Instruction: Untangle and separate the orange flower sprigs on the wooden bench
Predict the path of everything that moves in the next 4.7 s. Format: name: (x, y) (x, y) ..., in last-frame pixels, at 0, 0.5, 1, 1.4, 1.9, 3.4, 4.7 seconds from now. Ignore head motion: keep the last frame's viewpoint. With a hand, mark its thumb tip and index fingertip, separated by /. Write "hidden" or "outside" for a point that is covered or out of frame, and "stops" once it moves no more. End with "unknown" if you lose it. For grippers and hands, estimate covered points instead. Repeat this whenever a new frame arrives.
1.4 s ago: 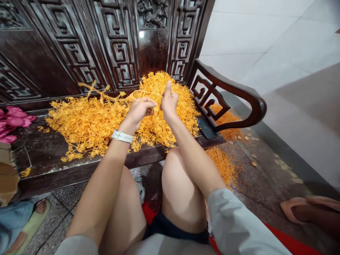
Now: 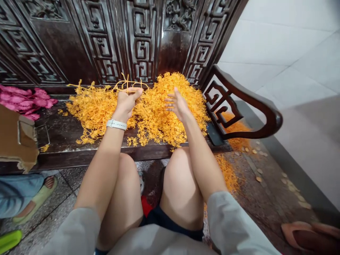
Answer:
long orange flower sprig: (122, 85) (138, 84) (122, 86) (134, 82) (109, 77) (92, 77) (114, 76)
left hand: (143, 90)/(141, 90) (149, 95)/(148, 95) (138, 94)/(136, 94) (163, 88)/(159, 90) (145, 81)/(141, 84) (120, 82)/(121, 92) (137, 91)/(134, 90)
right hand: (173, 85)/(167, 94) (152, 105)/(151, 108) (200, 86)/(187, 91) (190, 90)/(188, 92) (187, 81)/(177, 89) (169, 119)/(158, 106) (179, 137)/(182, 132)

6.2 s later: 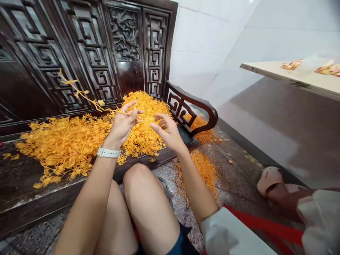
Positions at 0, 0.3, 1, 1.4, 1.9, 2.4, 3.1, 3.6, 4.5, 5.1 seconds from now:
long orange flower sprig: (100, 106) (106, 115) (108, 100) (111, 99) (79, 107) (87, 108) (84, 107) (77, 113) (90, 99) (96, 99)
left hand: (141, 109)/(138, 102) (136, 109)/(133, 105) (132, 108)/(128, 110) (135, 114)/(129, 113) (112, 103)/(113, 107) (101, 101)/(99, 104) (112, 104)/(112, 106) (89, 104)/(88, 109) (99, 103)/(98, 103) (118, 105)/(114, 106)
right hand: (151, 126)/(153, 117) (144, 112)/(145, 115) (133, 113)/(131, 112) (134, 114)/(135, 119) (136, 120)/(136, 126) (146, 101)/(140, 109) (118, 122)/(123, 127) (144, 187)/(143, 186) (141, 101)/(137, 112) (132, 107)/(136, 113)

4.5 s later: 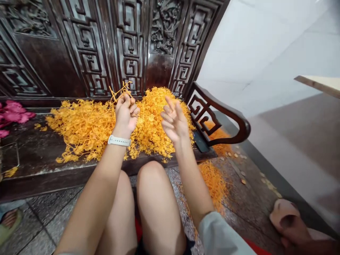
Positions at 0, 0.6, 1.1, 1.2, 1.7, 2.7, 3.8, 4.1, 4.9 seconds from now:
long orange flower sprig: (121, 91) (128, 93) (113, 98) (120, 96) (137, 108) hidden hidden hidden hidden
branched orange flower sprig: hidden hidden hidden hidden hidden hidden hidden (112, 122) (130, 102)
left hand: (128, 97)/(128, 97) (147, 103)/(144, 103) (123, 102)/(121, 102) (130, 104)/(129, 104) (168, 127)/(167, 128) (116, 133)/(114, 124) (110, 103)/(105, 107) (100, 111)/(97, 115) (100, 133)/(86, 125)
right hand: (173, 103)/(165, 113) (162, 108)/(163, 113) (160, 116)/(158, 121) (159, 119)/(160, 119) (158, 136)/(157, 143) (156, 160)/(157, 163) (127, 116)/(131, 114) (114, 123)/(116, 117) (145, 93)/(144, 94)

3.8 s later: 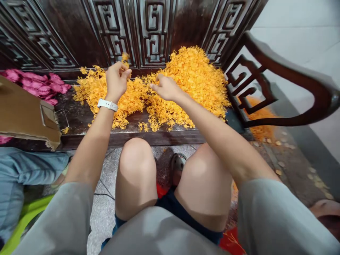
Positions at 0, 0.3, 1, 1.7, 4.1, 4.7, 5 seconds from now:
branched orange flower sprig: hidden (135, 93) (153, 66) (237, 23) hidden (144, 89) (151, 92)
left hand: (132, 69)/(128, 74) (123, 78)/(121, 83) (125, 103)/(113, 96) (175, 77)/(166, 76) unknown
right hand: (150, 84)/(154, 82) (137, 94)/(138, 88) (174, 51)/(171, 54) (237, 26)/(233, 17) (186, 190)/(189, 182) (209, 52)/(211, 58) (215, 46)/(200, 60)

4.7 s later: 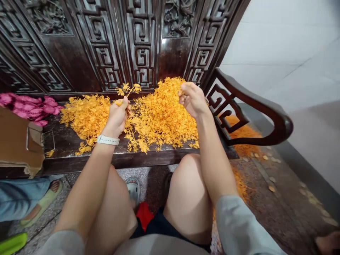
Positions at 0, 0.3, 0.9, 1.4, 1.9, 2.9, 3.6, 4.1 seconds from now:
branched orange flower sprig: (130, 113) (137, 116) (137, 101) (140, 108) (138, 121) (143, 153) (132, 111) (124, 103)
left hand: (128, 92)/(128, 103) (136, 95)/(137, 100) (136, 104)/(135, 105) (140, 99)/(137, 101) (144, 108)/(138, 105) (154, 124)/(146, 128) (131, 94)/(135, 105) (117, 86)/(128, 98)
right hand: (182, 87)/(185, 90) (187, 82)/(179, 90) (126, 141)/(135, 141) (164, 91)/(165, 95) (168, 90)/(170, 96) (168, 95)/(177, 102) (181, 90)/(176, 100) (145, 105)/(152, 101)

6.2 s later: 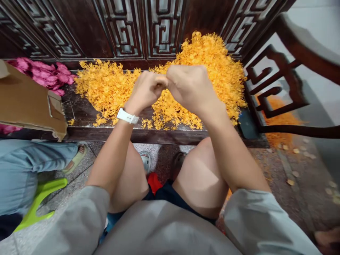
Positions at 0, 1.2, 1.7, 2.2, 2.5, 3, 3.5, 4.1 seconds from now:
branched orange flower sprig: (165, 96) (162, 89) (144, 60) (154, 64) (132, 64) (123, 58) (134, 59) hidden
left hand: (155, 85)/(157, 85) (158, 84)/(163, 87) (147, 55)/(152, 71) (163, 60)/(161, 74) (145, 50)/(147, 66) (134, 46)/(145, 60) (139, 45)/(154, 61) (175, 123)/(189, 113)
right hand: (157, 80)/(179, 86) (165, 85)/(167, 94) (216, 36)/(193, 65) (163, 79)/(167, 76) (153, 125)/(158, 127) (177, 70)/(181, 70) (185, 61)/(173, 73) (187, 63)/(188, 74)

